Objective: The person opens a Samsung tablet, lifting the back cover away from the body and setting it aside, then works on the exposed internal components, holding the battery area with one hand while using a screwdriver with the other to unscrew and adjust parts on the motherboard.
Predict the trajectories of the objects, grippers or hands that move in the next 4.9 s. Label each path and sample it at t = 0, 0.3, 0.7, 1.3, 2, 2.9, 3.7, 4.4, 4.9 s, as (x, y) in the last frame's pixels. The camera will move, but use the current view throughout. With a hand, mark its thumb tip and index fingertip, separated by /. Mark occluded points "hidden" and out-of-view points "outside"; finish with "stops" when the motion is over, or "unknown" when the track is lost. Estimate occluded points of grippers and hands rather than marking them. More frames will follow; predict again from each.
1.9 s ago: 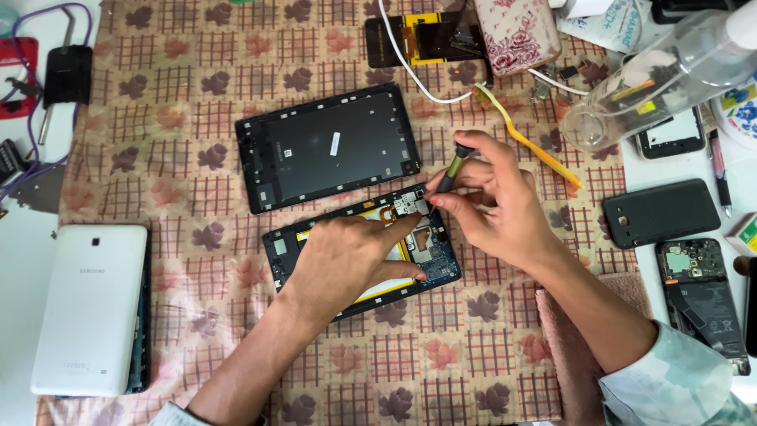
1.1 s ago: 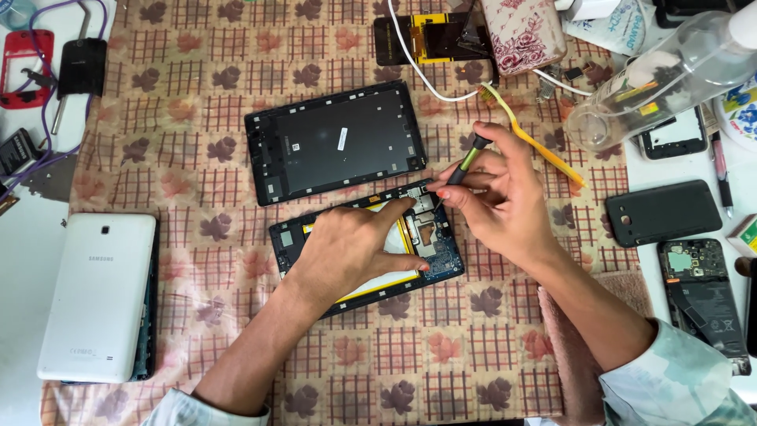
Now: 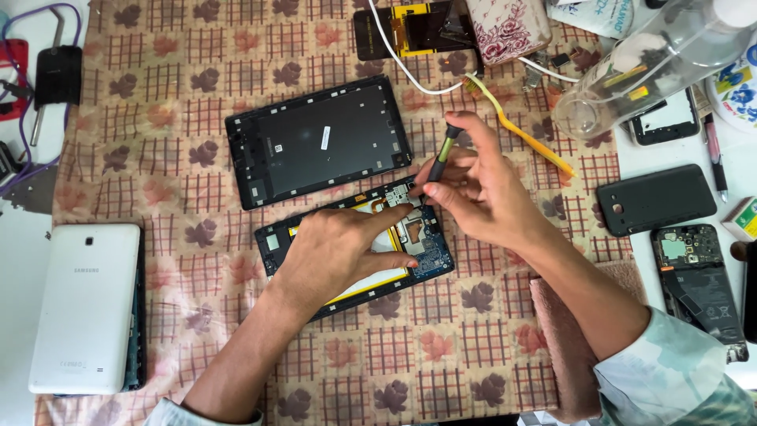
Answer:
black and green precision screwdriver: (441, 159) (440, 158) (440, 157) (443, 153) (446, 149) (444, 153) (447, 150) (483, 139) (492, 152)
right hand: (429, 187)/(444, 115) (420, 187)/(443, 116) (429, 189)/(442, 113) (434, 183)/(448, 105) (436, 183)/(454, 101) (426, 186)/(454, 102) (428, 180)/(454, 105) (481, 176)/(486, 145) (459, 183)/(473, 181)

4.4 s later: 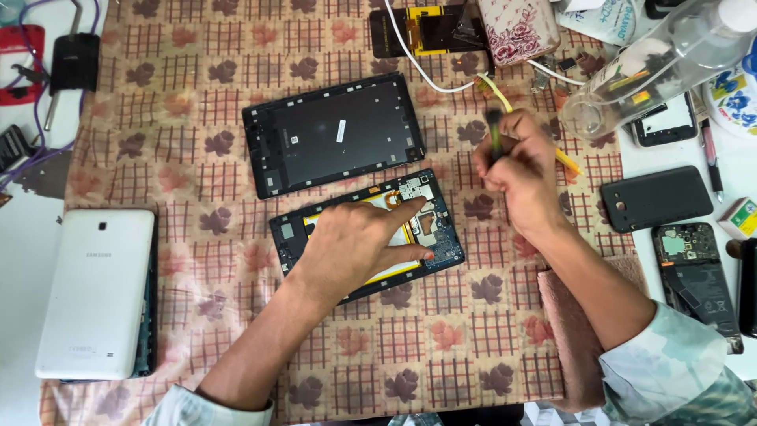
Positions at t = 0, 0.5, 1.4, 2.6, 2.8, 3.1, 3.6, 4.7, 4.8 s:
black and green precision screwdriver: (496, 137) (505, 149) (462, 156) (471, 164) (464, 166) (460, 166) (448, 171) (455, 160) (454, 154)
right hand: (493, 173)/(500, 143) (472, 179)/(486, 177) (448, 183)/(486, 115) (458, 173)/(497, 132) (450, 178)/(485, 138) (440, 183)/(479, 134) (436, 195)/(457, 144) (449, 185)/(468, 127) (441, 182)/(463, 121)

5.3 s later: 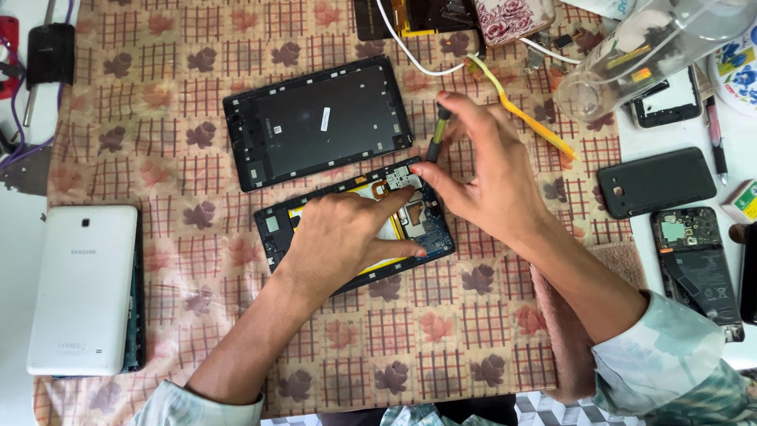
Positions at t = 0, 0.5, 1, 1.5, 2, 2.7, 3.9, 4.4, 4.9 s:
black and green precision screwdriver: (438, 135) (442, 135) (439, 128) (425, 143) (428, 169) (431, 145) (439, 130) (435, 132) (469, 106)
left hand: (422, 259)/(408, 197) (415, 273)/(407, 196) (419, 274)/(404, 196) (419, 261)/(407, 195) (418, 228)/(405, 196) (422, 228)/(407, 199) (416, 214)/(413, 189) (413, 212)/(412, 189) (418, 194)/(418, 186)
right hand: (420, 167)/(449, 100) (431, 167)/(455, 95) (417, 165)/(448, 88) (418, 175)/(425, 106) (423, 182)/(431, 133) (424, 172)/(435, 108) (431, 164)/(442, 91) (432, 162)/(444, 87) (452, 140)/(493, 54)

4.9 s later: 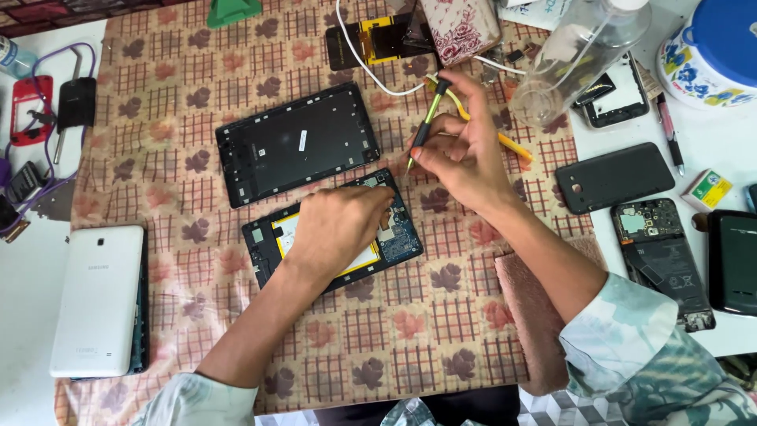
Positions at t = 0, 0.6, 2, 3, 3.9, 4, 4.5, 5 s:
black and green precision screwdriver: (427, 122) (411, 136) (416, 131) (420, 129) (415, 137) (415, 141) (407, 156) (419, 156)
left hand: (388, 203)/(388, 197) (386, 203)/(387, 186) (378, 204)/(381, 198) (313, 152)/(307, 161) (371, 221)/(330, 171) (381, 241)/(340, 171) (376, 260)/(351, 182) (375, 260)/(352, 184)
right hand: (416, 153)/(442, 76) (404, 165)/(422, 97) (412, 162)/(428, 90) (412, 161)/(435, 89) (410, 165)/(430, 95) (407, 166)/(432, 102) (396, 184)/(420, 116) (411, 177)/(423, 118)

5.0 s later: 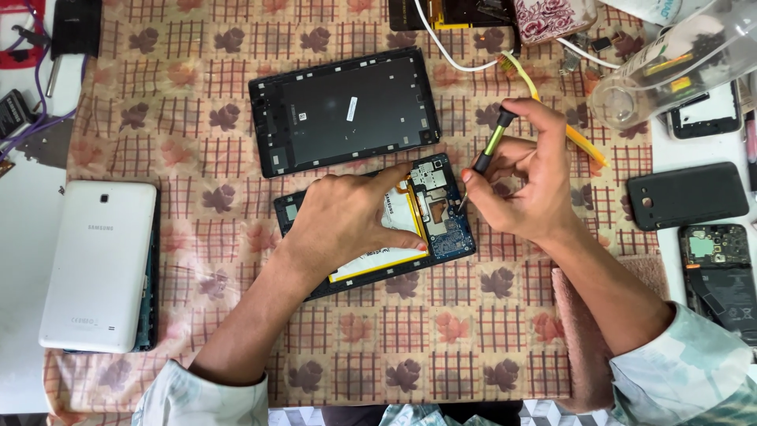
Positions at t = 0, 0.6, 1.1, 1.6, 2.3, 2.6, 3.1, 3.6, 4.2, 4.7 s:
black and green precision screwdriver: (490, 149) (466, 167) (464, 168) (465, 162) (466, 167) (463, 171) (461, 175) (456, 171) (458, 180) (449, 182)
right hand: (473, 170)/(508, 106) (443, 196)/(478, 129) (456, 196)/(469, 128) (454, 195)/(473, 118) (451, 196)/(475, 134) (453, 190)/(470, 135) (450, 197)/(465, 139) (448, 192)/(466, 141) (454, 194)/(463, 147) (432, 208)/(447, 149)

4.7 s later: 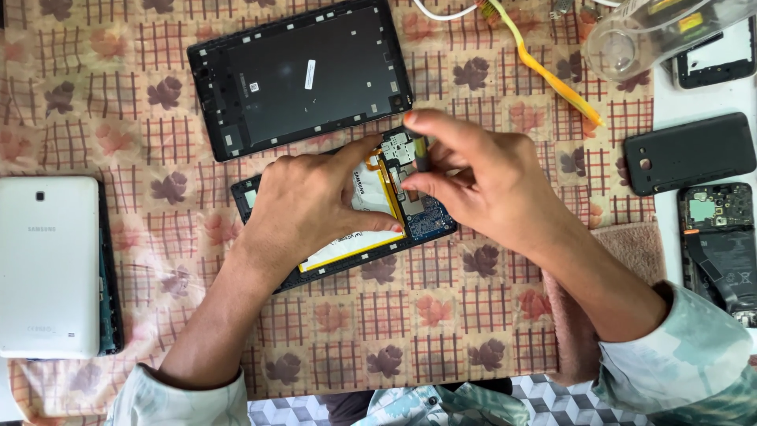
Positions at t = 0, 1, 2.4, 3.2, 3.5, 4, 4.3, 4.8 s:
black and green precision screwdriver: (421, 154) (435, 136) (439, 131) (433, 137) (434, 140) (439, 129) (436, 136) (432, 140)
left hand: (396, 236)/(369, 145) (395, 227)/(383, 156) (398, 219)/(407, 196) (413, 235)/(406, 200) (415, 243)/(407, 202) (415, 239)/(410, 200) (413, 239)/(406, 200) (410, 239)/(404, 202)
right hand: (405, 183)/(416, 116) (418, 190)/(446, 91) (425, 171)/(449, 85) (433, 169)/(439, 89) (427, 174)/(440, 96) (440, 167)/(439, 83) (419, 171)/(439, 89) (427, 174)/(431, 92)

